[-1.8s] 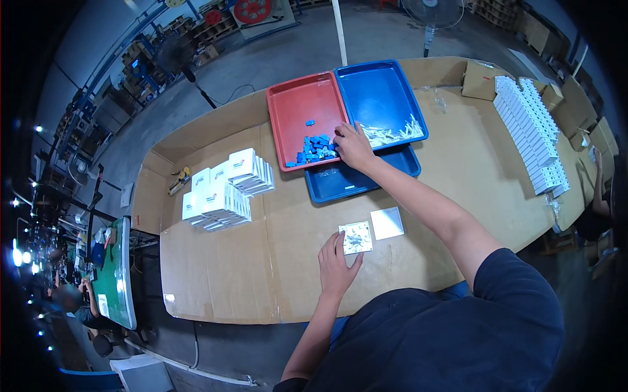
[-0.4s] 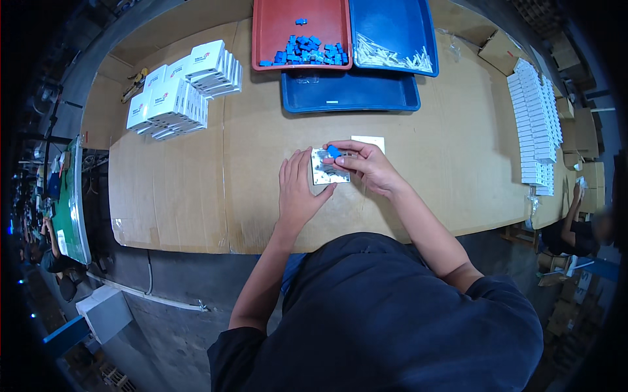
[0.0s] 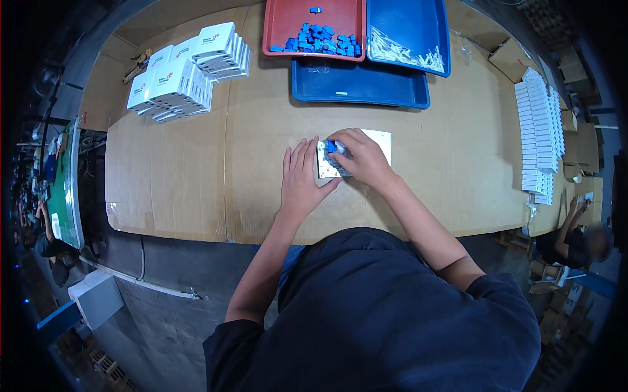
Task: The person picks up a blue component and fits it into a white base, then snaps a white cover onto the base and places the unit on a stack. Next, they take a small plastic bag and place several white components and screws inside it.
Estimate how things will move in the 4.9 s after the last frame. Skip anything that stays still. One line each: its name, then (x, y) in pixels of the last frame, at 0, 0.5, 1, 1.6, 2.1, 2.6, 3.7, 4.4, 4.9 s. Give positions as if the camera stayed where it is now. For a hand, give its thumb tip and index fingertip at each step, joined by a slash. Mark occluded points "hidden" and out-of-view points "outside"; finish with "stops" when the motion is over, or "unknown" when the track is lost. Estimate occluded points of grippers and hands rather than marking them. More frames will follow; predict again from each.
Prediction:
small blue component: (331, 147) (324, 150) (323, 150) (325, 144) (325, 144) (345, 156) (400, 239) (398, 252) (397, 250)
white plastic base: (332, 162) (332, 162) (332, 162) (332, 162) (332, 162) (338, 170) (387, 231) (384, 244) (385, 243)
white plastic cover: (378, 146) (378, 146) (378, 146) (376, 148) (379, 152) (386, 173) (428, 232) (405, 255) (399, 251)
left hand: (337, 180)/(316, 140) (338, 180)/(315, 139) (335, 181)/(316, 139) (338, 181)/(317, 139) (346, 176)/(320, 139) (330, 191)/(310, 150) (369, 211)/(402, 212) (370, 225)/(399, 225) (372, 221)/(400, 222)
right hand: (334, 156)/(332, 141) (328, 155)/(328, 144) (328, 156)/(327, 146) (371, 164)/(370, 145) (379, 166)/(377, 152) (385, 166)/(390, 151) (433, 223)/(406, 193) (399, 251)/(387, 229) (395, 242)/(381, 226)

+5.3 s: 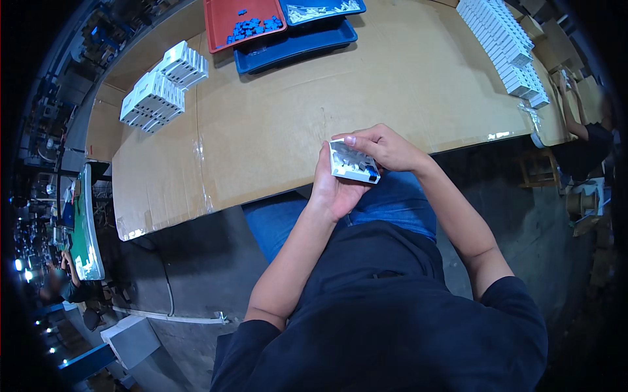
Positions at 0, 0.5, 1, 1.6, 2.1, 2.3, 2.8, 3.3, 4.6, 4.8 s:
small blue component: (371, 172) (371, 169) (368, 170) hidden hidden hidden hidden hidden (349, 163) (349, 163)
white plastic base: (353, 164) (354, 159) (350, 164) (342, 189) (334, 184) (326, 179) (323, 144) (312, 138) (330, 155) (330, 156)
white plastic cover: (345, 143) (350, 140) (343, 147) (356, 187) (345, 177) (335, 172) (329, 156) (317, 148) (333, 125) (326, 130)
left hand: (326, 142)/(359, 138) (328, 136)/(360, 135) (326, 140)/(355, 138) (320, 155)/(360, 154) (307, 148)/(354, 147) (308, 145)/(344, 143) (330, 157)/(330, 137) (316, 142)/(315, 124) (304, 141)/(337, 135) (303, 141)/(337, 136)
right hand: (346, 141)/(339, 149) (351, 137)/(340, 141) (345, 147)/(338, 147) (360, 220)/(342, 167) (348, 214)/(326, 163) (340, 202)/(318, 151) (350, 140)/(337, 128) (336, 141)/(333, 103) (346, 120)/(325, 120) (338, 131)/(322, 126)

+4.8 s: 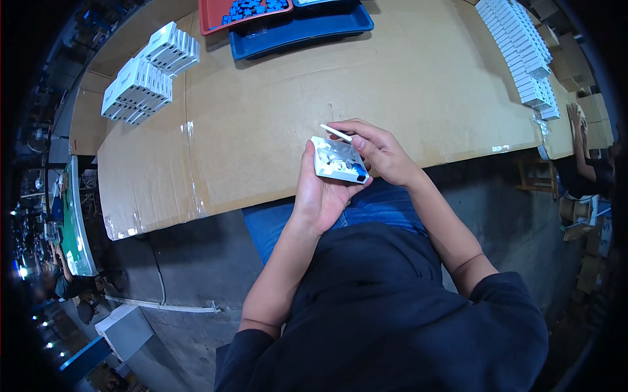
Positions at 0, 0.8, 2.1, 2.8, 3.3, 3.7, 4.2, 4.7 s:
white plastic base: (339, 161) (336, 167) (331, 175) (326, 178) (333, 162) (338, 163) (336, 168) (336, 168)
white plastic cover: (338, 133) (333, 148) (332, 165) (337, 173) (357, 132) (335, 135) (330, 148) (328, 145)
right hand: (353, 138)/(332, 127) (335, 146)/(321, 138) (338, 183)/(324, 145) (345, 210)/(323, 155) (382, 127)/(339, 108) (356, 140)/(325, 127) (337, 160)/(320, 139) (329, 148)/(317, 145)

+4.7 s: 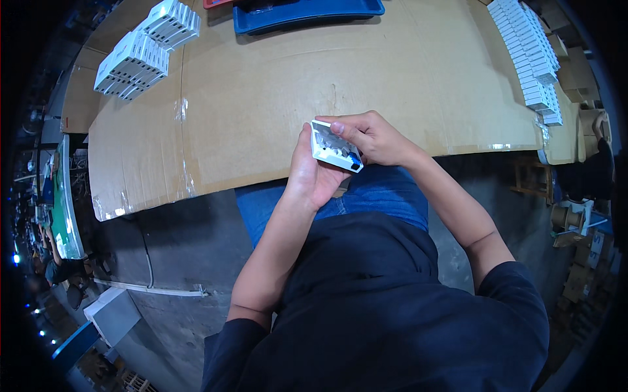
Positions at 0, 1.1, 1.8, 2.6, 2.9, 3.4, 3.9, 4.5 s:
white plastic base: (336, 150) (337, 155) (332, 169) (340, 145) (342, 159) (345, 129) (353, 147) (351, 156)
white plastic cover: (329, 125) (327, 132) (344, 164) (345, 162) (347, 171) (341, 149) (355, 162) (353, 168)
left hand: (307, 125)/(342, 122) (308, 123)/(344, 126) (306, 135)/(343, 129) (341, 163)/(337, 127) (348, 175)/(347, 141) (305, 146)/(289, 109) (347, 174)/(340, 135) (353, 182)/(348, 148)
right hand: (331, 128)/(318, 125) (337, 135)/(319, 125) (350, 204)/(326, 142) (369, 143)/(354, 108) (369, 166)/(351, 134) (362, 161)/(362, 128) (363, 170)/(358, 140) (363, 181)/(358, 148)

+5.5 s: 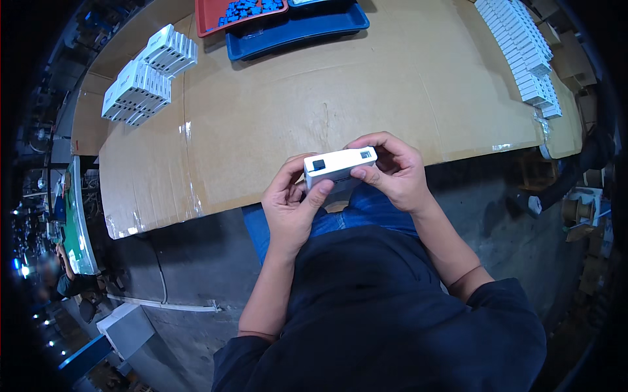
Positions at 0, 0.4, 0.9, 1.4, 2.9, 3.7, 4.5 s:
white plastic base: (339, 162) (335, 157) (337, 156) (341, 177) (535, 129) (551, 80) hidden
white plastic cover: (339, 176) (335, 175) (337, 166) (341, 175) (536, 129) (551, 80) hidden
left hand: (327, 182)/(315, 159) (328, 172)/(316, 154) (326, 174)/(320, 155) (319, 180)/(355, 176) (459, 149)/(464, 128) (481, 152)/(478, 121) (481, 149)/(477, 120)
right hand: (356, 173)/(351, 144) (351, 169)/(349, 143) (348, 165)/(347, 137) (358, 154)/(346, 142) (540, 141)/(539, 136) (557, 78)/(555, 83) (555, 76)/(551, 77)

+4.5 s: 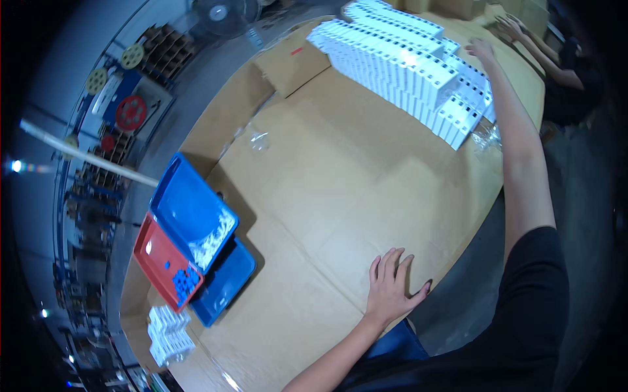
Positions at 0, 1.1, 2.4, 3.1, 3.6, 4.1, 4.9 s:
white box with logo: (159, 316) (159, 316) (140, 311) (178, 372) (231, 377) (245, 370) (242, 376)
left hand: (423, 283)/(404, 256) (297, 363)/(294, 358) (242, 377)/(237, 375) (215, 379)/(224, 364) (224, 374)/(237, 355) (231, 365)/(249, 349) (229, 374)/(242, 352)
right hand: (461, 42)/(459, 46) (384, 305)/(377, 293) (142, 303)/(143, 298) (172, 357)/(166, 351) (234, 381)/(211, 365) (254, 384)/(233, 364) outside/(230, 369)

